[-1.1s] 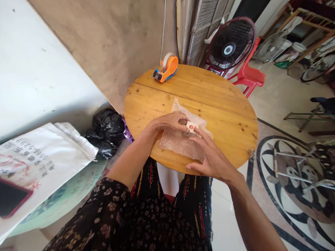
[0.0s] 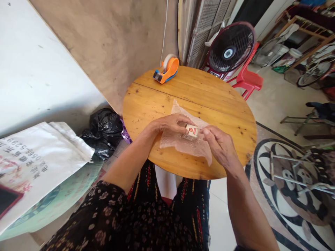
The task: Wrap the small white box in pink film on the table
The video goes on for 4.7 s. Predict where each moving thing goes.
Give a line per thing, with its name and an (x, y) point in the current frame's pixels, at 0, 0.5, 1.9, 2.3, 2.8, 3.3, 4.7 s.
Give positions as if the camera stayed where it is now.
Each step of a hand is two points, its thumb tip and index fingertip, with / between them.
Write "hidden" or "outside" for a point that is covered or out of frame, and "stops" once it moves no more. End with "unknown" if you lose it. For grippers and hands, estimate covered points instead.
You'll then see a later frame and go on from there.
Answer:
pink bubble wrap film: (186, 136) (185, 136) (187, 126) (189, 124) (192, 125) stops
left hand: (187, 133)/(197, 128) (192, 127)/(195, 116) (189, 130)/(196, 125) (190, 112)/(195, 121) (192, 124)/(189, 124) (190, 123)/(188, 124) (192, 124)/(186, 124)
right hand: (203, 134)/(198, 134) (194, 136)/(192, 122) (200, 132)/(196, 130) (201, 125)/(198, 127) (200, 124)/(198, 127) (201, 123)/(200, 127) (195, 131)/(190, 126)

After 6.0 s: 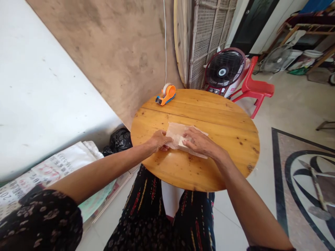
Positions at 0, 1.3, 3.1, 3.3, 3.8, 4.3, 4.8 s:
pink bubble wrap film: (183, 139) (188, 143) (194, 140) (194, 141) (195, 139) (194, 137) (191, 136)
left hand: (174, 141)/(171, 137) (181, 143)/(185, 146) (183, 144)/(185, 144) (183, 144)/(185, 143) stops
right hand: (185, 141)/(183, 139) (187, 144)/(186, 138) (194, 123)/(192, 124) (195, 124)/(194, 121) (196, 118)/(197, 123) (201, 114)/(202, 114) (192, 130)/(189, 132)

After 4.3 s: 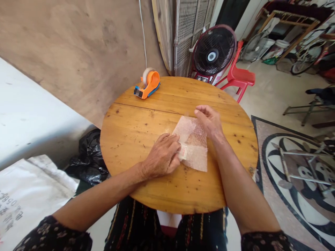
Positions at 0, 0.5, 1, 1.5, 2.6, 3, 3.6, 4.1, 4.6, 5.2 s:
left hand: (176, 156)/(180, 153) (176, 155)/(181, 151) (176, 155)/(181, 149) (176, 154)/(181, 150) (177, 155)/(181, 151) (177, 155)/(181, 150) (176, 155)/(179, 152) (177, 154)/(181, 149) (177, 154)/(186, 149) (179, 155)/(187, 147)
right hand: (197, 110)/(197, 111) (190, 139)/(186, 142) (192, 137)/(186, 135) (187, 136)/(179, 131) (207, 141)/(200, 134) (202, 158)/(205, 151) (195, 143)/(197, 148) (205, 145)/(205, 151) (198, 148)/(200, 150) (194, 143)/(198, 138)

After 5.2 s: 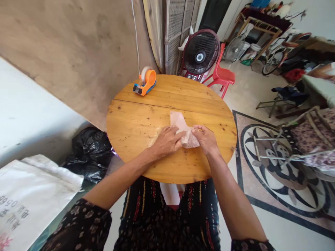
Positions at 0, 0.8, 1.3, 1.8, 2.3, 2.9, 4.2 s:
pink bubble wrap film: (185, 132) (180, 128) stops
left hand: (180, 140)/(186, 134) (181, 140)/(184, 128) (181, 140)/(184, 124) (176, 140)/(184, 134) (183, 136)/(182, 138) stops
right hand: (192, 130)/(194, 127) (184, 129)/(185, 121) (184, 140)/(185, 124) (183, 141)/(184, 123) (189, 135)/(187, 122) (188, 129)/(186, 125) (187, 124)/(184, 120)

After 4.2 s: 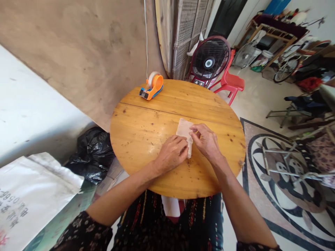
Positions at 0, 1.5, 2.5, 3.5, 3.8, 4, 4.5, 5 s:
pink bubble wrap film: (186, 136) (186, 135) (186, 141) (182, 148) (181, 150) (182, 153) (186, 154) (186, 154)
left hand: (186, 148)/(187, 150) (185, 147)/(188, 146) (184, 150)/(188, 147) (180, 152)/(179, 152) (176, 156)/(178, 148) (176, 155)/(181, 141) (179, 154)/(185, 150) (179, 153)/(183, 152)
right hand: (192, 134)/(189, 129) (189, 122)/(192, 112) (189, 139)/(190, 127) (187, 153)/(186, 141) (188, 157)/(183, 146) (188, 158)/(183, 147) (191, 162)/(186, 153) (188, 163)/(181, 156)

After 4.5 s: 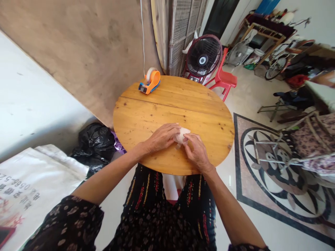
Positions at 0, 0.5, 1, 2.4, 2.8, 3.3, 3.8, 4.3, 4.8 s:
small white box with red logo: hidden hidden (180, 139) (182, 137) (183, 134) stops
left hand: (176, 138)/(181, 134) (177, 137)/(180, 136) (173, 137)/(178, 137) (178, 132)/(179, 129) (178, 132)/(179, 127) (183, 135)/(182, 132) stops
right hand: (186, 143)/(182, 135) (184, 144)/(178, 139) (185, 145)/(183, 135) (185, 132)/(186, 138) (187, 131)/(185, 134) (191, 130)/(188, 129) (185, 126)/(182, 124) (184, 122)/(185, 125) (186, 124)/(185, 128)

